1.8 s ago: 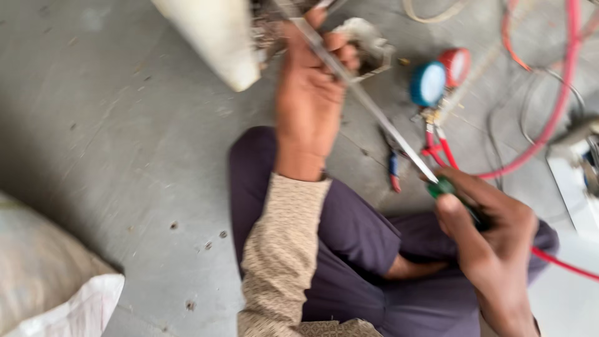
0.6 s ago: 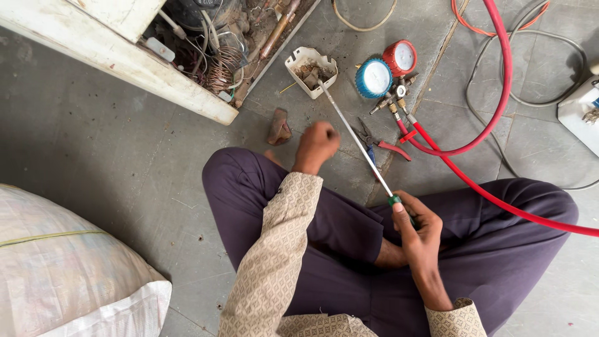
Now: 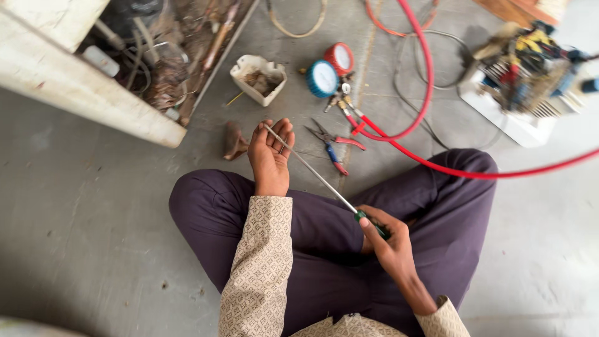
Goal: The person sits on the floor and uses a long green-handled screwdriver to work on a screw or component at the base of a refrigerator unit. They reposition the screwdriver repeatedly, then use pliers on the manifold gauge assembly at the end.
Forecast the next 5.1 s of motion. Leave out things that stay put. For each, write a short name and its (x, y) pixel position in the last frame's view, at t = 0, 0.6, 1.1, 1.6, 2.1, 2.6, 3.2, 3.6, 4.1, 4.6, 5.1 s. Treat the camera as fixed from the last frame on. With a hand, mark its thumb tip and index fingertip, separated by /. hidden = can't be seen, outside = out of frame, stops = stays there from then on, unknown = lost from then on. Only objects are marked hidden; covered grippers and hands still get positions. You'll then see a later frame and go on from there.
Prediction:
long green-handled screwdriver: (327, 183) (315, 185) (290, 177) (262, 157) (257, 161) (256, 160) (258, 160) (256, 162) (254, 162) (250, 162) (247, 166)
left hand: (261, 125)/(270, 124) (243, 119)/(249, 116) (191, 124)/(199, 123) (170, 112)/(183, 100) (171, 114)/(185, 112) (173, 119)/(188, 109) (175, 115)/(190, 108) (175, 114)/(186, 107) (173, 118)/(183, 114) (173, 122)/(184, 118) (167, 127)/(177, 124)
right hand: (362, 221)/(358, 211) (354, 219)/(350, 208) (333, 200)/(329, 191) (304, 180)/(302, 171) (299, 187)/(297, 176) (299, 186)/(296, 175) (299, 185)/(297, 176) (298, 187)/(296, 178) (297, 188)/(295, 179) (297, 189)/(294, 180) (293, 189)/(292, 185)

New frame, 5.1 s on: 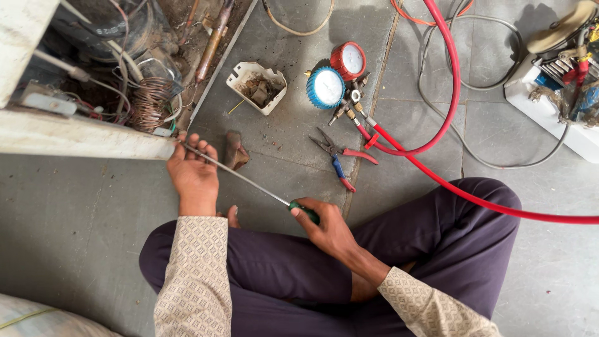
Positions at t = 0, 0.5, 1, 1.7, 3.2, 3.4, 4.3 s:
long green-handled screwdriver: (249, 182) (247, 173) (243, 179) (244, 184) (263, 170) (259, 169) (257, 170)
left hand: (173, 140)/(181, 136) (167, 145)/(174, 145) (163, 148)/(172, 153) (160, 153)/(170, 154) (180, 137)/(189, 129) (181, 131)/(190, 124) (178, 122)/(187, 116)
right hand: (292, 210)/(295, 203) (301, 198)/(300, 191) (302, 203)/(299, 199) (306, 204)/(302, 203) (308, 197)/(307, 188) (302, 200)/(301, 191) (295, 204)/(297, 193)

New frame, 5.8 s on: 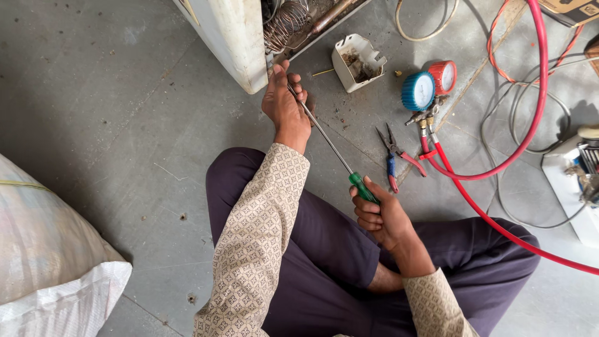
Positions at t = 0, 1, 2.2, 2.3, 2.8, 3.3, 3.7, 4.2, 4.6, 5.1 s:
left hand: (275, 62)/(285, 55) (272, 64)/(280, 57) (284, 77)/(293, 68) (283, 74)/(291, 66) (284, 76)/(289, 67) (285, 73)/(288, 65) (286, 69)/(288, 63) (291, 73)/(287, 68) stops
right hand: (367, 179)/(351, 194) (364, 189)/(352, 196) (363, 177)/(353, 190) (363, 176)/(351, 190) (366, 172)/(363, 193) (362, 176)/(362, 185) (368, 172)/(366, 180) (372, 167)/(355, 189) (367, 173)/(354, 184) (373, 168)/(362, 179)

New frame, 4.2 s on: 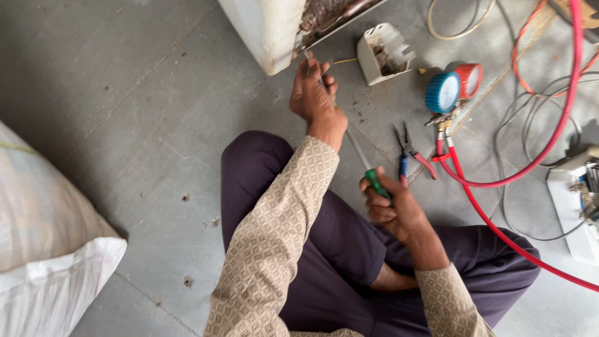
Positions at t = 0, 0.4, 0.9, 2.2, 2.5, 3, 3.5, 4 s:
long green-handled screwdriver: (350, 134) (352, 134) (353, 128) (350, 126) (353, 127) (351, 128) (354, 123) (357, 122)
right hand: (386, 167)/(366, 187) (381, 172)/(366, 182) (388, 168)/(373, 178) (379, 179)/(378, 174) (386, 170)/(374, 183) (381, 170)/(369, 175) (390, 165)/(378, 172) (390, 172)/(397, 160)

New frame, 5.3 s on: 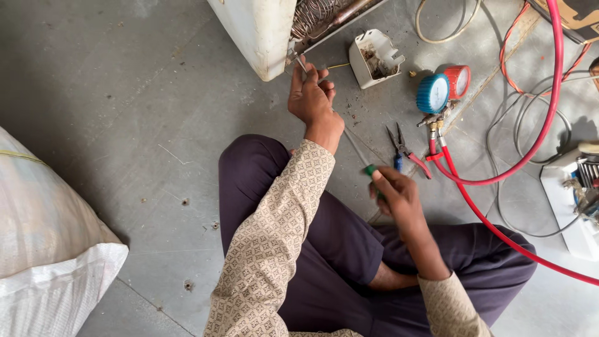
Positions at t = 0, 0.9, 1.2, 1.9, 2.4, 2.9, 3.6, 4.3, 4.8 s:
long green-handled screwdriver: (345, 131) (344, 131) (340, 142) (342, 132) (338, 133) (340, 134) (345, 143) stops
left hand: (310, 61)/(304, 51) (310, 62)/(300, 55) (310, 70)/(294, 58) (306, 71)/(299, 66) (304, 72)/(299, 64) (306, 68)/(299, 63) (308, 69)/(299, 62) (313, 75)/(295, 68) (313, 72)/(292, 66)
right hand: (374, 173)/(366, 173) (376, 177)/(374, 176) (372, 170)/(360, 188) (379, 166)/(365, 184) (365, 183)/(368, 174) (374, 180)/(360, 189) (376, 186)/(361, 190) (373, 179)/(359, 196) (376, 177)/(358, 189)

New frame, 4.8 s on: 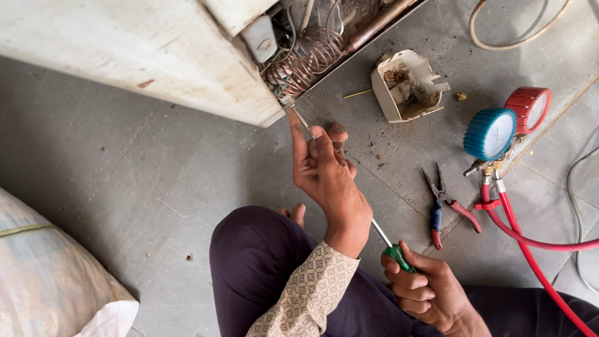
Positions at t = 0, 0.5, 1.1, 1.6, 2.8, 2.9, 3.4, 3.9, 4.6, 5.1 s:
long green-handled screwdriver: (361, 204) (361, 203) (359, 202) (342, 199) (325, 202) (323, 201) (302, 184) (316, 188) (326, 188) (326, 190)
left hand: (318, 128)/(295, 111) (317, 126)/(291, 106) (317, 127)/(288, 107) (306, 137)/(272, 109) (268, 123)/(269, 116) (265, 120)/(267, 112) (252, 103)/(256, 103) (256, 97)/(259, 97) (261, 114)/(265, 110) (259, 111)/(266, 109)
right hand: (407, 244)/(384, 258) (397, 248)/(379, 256) (402, 246)/(381, 264) (387, 243)/(363, 266) (373, 246)/(349, 259) (373, 248)/(349, 261) (372, 263)/(370, 248) (372, 262)/(368, 244) (380, 261)/(379, 238) (378, 266)/(378, 239)

